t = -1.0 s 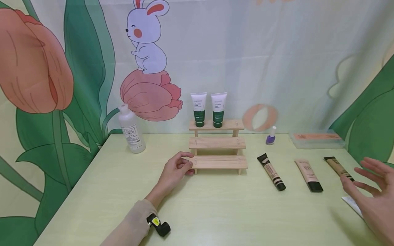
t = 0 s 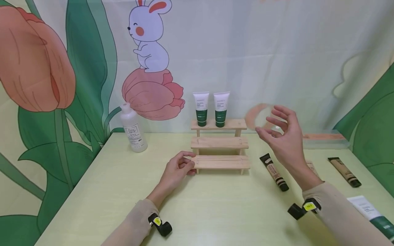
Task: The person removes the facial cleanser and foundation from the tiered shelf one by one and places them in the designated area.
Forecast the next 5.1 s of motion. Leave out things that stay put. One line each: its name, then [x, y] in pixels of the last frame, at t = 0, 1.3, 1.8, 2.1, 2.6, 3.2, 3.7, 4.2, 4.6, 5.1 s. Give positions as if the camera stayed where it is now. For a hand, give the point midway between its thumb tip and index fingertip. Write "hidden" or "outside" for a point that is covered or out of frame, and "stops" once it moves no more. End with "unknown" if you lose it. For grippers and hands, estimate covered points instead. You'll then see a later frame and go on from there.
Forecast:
white and green facial cleanser tube: [221, 109] [221, 109] [221, 109] [222, 110] [232, 107] [256, 105] [286, 107] [312, 110] [325, 120] [330, 153]
right hand: [260, 118] [223, 109] [219, 111] [221, 111] [230, 109] [252, 107] [278, 108] [303, 112] [315, 122] [321, 151]

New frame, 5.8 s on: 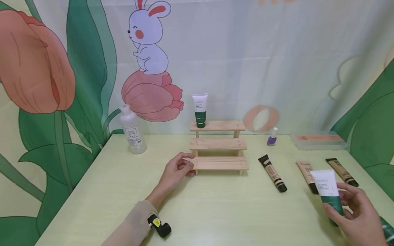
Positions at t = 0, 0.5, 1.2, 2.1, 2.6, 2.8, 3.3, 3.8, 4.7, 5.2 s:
white and green facial cleanser tube: [329, 196] [333, 207] hidden [329, 218] stops
white and green facial cleanser tube: [200, 111] [200, 111] [200, 111] [200, 111] [200, 111] [200, 111] [200, 111] [200, 111] [201, 110] [209, 108]
right hand: [318, 186] [322, 198] unknown

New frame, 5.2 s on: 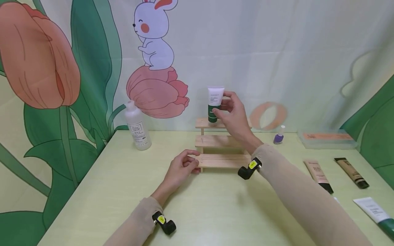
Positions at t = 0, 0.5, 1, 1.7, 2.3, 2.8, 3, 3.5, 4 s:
white and green facial cleanser tube: [215, 105] [235, 97] [276, 97] [310, 124] [313, 163] [303, 191] [299, 205] [303, 219] [306, 224]
right hand: [214, 103] [233, 97] [271, 98] [303, 124] [304, 159] [296, 182] [292, 191] [292, 206] [296, 207]

